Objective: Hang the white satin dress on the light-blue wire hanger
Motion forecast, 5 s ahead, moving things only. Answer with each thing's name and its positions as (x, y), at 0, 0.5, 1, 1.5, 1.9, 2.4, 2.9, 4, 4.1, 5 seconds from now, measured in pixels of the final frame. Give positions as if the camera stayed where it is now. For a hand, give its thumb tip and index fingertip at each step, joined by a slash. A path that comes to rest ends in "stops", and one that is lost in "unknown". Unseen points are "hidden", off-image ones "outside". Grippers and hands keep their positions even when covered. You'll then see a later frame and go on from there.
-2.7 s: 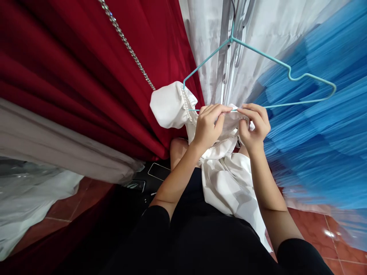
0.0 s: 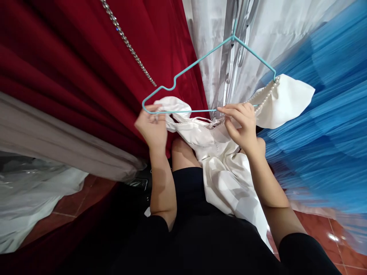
white satin dress: (221, 157) (225, 160) (231, 158) (231, 162) (225, 164) (220, 162) (224, 162) (226, 159) (226, 159) (219, 156)
light-blue wire hanger: (227, 78) (234, 77) (228, 77) (237, 76) (236, 77) (236, 77) (239, 77) (231, 76) stops
left hand: (163, 108)/(163, 107) (210, 115)/(219, 109) (205, 114)/(213, 113) (212, 115)/(223, 112) (197, 126)/(198, 119) (162, 76)/(144, 67) (222, 111)/(233, 113) (213, 111)/(225, 113) (213, 111)/(226, 114) (176, 97)/(178, 86)
right hand: (227, 117)/(215, 110) (248, 111)/(248, 98) (317, 73)/(310, 72) (250, 128)/(247, 123) (236, 112)/(229, 110) (237, 114)/(230, 111) (239, 119)/(235, 116) (314, 88)/(319, 85) (313, 89)/(320, 84) (228, 115)/(219, 110)

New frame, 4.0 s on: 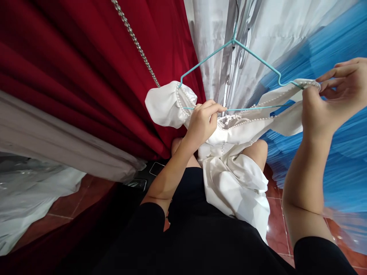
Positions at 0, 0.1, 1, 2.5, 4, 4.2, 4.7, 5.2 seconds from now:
white satin dress: (227, 159) (226, 159) (219, 156) (230, 160) (225, 162) (225, 161) (232, 159) (225, 158)
left hand: (214, 112)/(226, 114) (214, 112)/(226, 114) (177, 97)/(180, 87) (210, 113)/(218, 112) (224, 109)/(233, 111) (221, 110)/(232, 115) (220, 112)/(230, 117) (215, 111)/(224, 108)
right hand: (312, 91)/(318, 88) (311, 91)/(318, 87) (228, 116)/(220, 110) (317, 95)/(313, 93) (240, 117)/(241, 117) (256, 120)/(257, 120) (324, 78)/(327, 77) (225, 116)/(222, 105)

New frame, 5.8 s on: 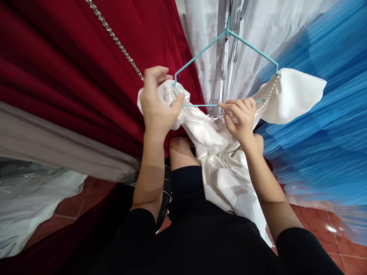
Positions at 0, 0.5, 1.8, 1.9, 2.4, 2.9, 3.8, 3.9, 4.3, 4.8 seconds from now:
white satin dress: (221, 157) (218, 157) (228, 160) (228, 163) (221, 166) (219, 161) (222, 162) (223, 162) (228, 159) (231, 153)
left hand: (177, 88)/(168, 77) (158, 109)/(151, 109) (213, 110)/(221, 109) (214, 112)/(222, 110) (186, 120)/(181, 107) (136, 86)/(121, 83) (218, 107)/(228, 107) (222, 112)/(232, 114) (217, 112)/(228, 114) (220, 114)/(232, 115)
right hand: (227, 110)/(218, 106) (225, 113)/(213, 106) (247, 123)/(247, 114) (238, 117)/(234, 107) (242, 112)/(237, 110) (243, 113)/(237, 111) (243, 116)/(238, 113) (242, 116)/(237, 113) (294, 116)/(305, 109) (319, 76)/(325, 72)

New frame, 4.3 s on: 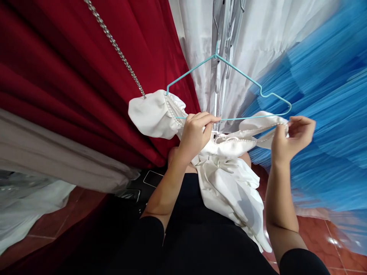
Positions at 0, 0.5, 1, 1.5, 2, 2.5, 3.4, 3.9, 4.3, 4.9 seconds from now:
white satin dress: (222, 165) (225, 159) (220, 163) (216, 162) (217, 161) (221, 163) (222, 164) (218, 164) (215, 166) (211, 165)
left hand: (211, 121)/(221, 123) (214, 123)/(225, 124) (214, 117)/(221, 120) (167, 101)/(165, 89) (139, 109)/(136, 110) (207, 118)/(215, 106) (201, 117)/(212, 116) (209, 119)/(220, 118) (184, 131)/(187, 128) (178, 82)/(158, 72)
right hand: (279, 125)/(287, 119) (295, 92)/(298, 90) (219, 118)/(214, 113) (216, 120)/(209, 118) (218, 119)/(211, 117) (228, 125)/(224, 112) (286, 120)/(285, 118) (230, 127)/(226, 118) (222, 117)/(217, 113) (224, 120)/(218, 117)

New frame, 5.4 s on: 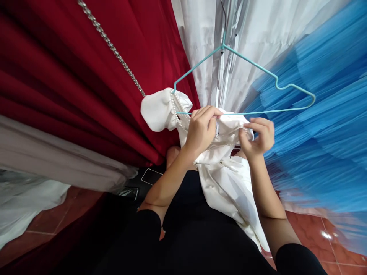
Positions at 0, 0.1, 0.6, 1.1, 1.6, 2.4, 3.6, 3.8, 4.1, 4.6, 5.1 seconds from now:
white satin dress: (221, 167) (222, 165) (225, 162) (225, 162) (218, 162) (216, 161) (227, 162) (226, 166) (222, 165) (215, 165) (221, 166)
light-blue wire hanger: (227, 82) (221, 82) (218, 83) (221, 85) (226, 84) (219, 85) (222, 83) (226, 82) (221, 84) (225, 83) (230, 84)
left hand: (213, 115)/(221, 119) (209, 115)/(217, 120) (207, 116)/(216, 120) (210, 117)/(220, 121) (205, 118)/(215, 120) (176, 126)/(174, 125) (205, 117)/(214, 115) (209, 116)/(217, 114) (174, 123)/(170, 116) (159, 84)/(144, 76) (213, 117)/(225, 117)
right hand: (243, 127)/(245, 124) (268, 122)/(270, 124) (292, 85)/(296, 87) (277, 81)/(281, 81) (223, 126)/(221, 116) (221, 116)/(219, 117) (294, 116)/(292, 113) (246, 124)/(245, 117) (231, 115)/(225, 116) (232, 118)/(226, 118) (242, 124)/(238, 116)

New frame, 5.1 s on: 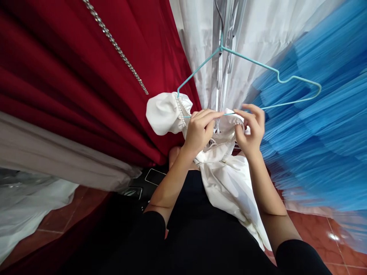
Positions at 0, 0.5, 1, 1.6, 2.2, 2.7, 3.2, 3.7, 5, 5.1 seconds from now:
light-blue wire hanger: (228, 84) (221, 86) (219, 84) (223, 85) (221, 85) (221, 83) (226, 83) (226, 84) (227, 84) (222, 84)
left hand: (213, 116)/(224, 116) (209, 119)/(221, 118) (207, 115)/(220, 113) (128, 81)/(127, 86) (207, 118)/(212, 111) (205, 115)/(215, 115) (208, 116)/(218, 115) (197, 127)/(197, 122) (213, 117)/(223, 119) (210, 118)/(220, 120)
right hand: (241, 122)/(237, 115) (316, 82)/(325, 67) (228, 116)/(224, 109) (226, 118)/(221, 115) (225, 117)/(220, 112) (274, 90)/(274, 79) (301, 115)/(303, 109) (236, 116)/(228, 109) (260, 125)/(255, 127) (288, 119)/(286, 118)

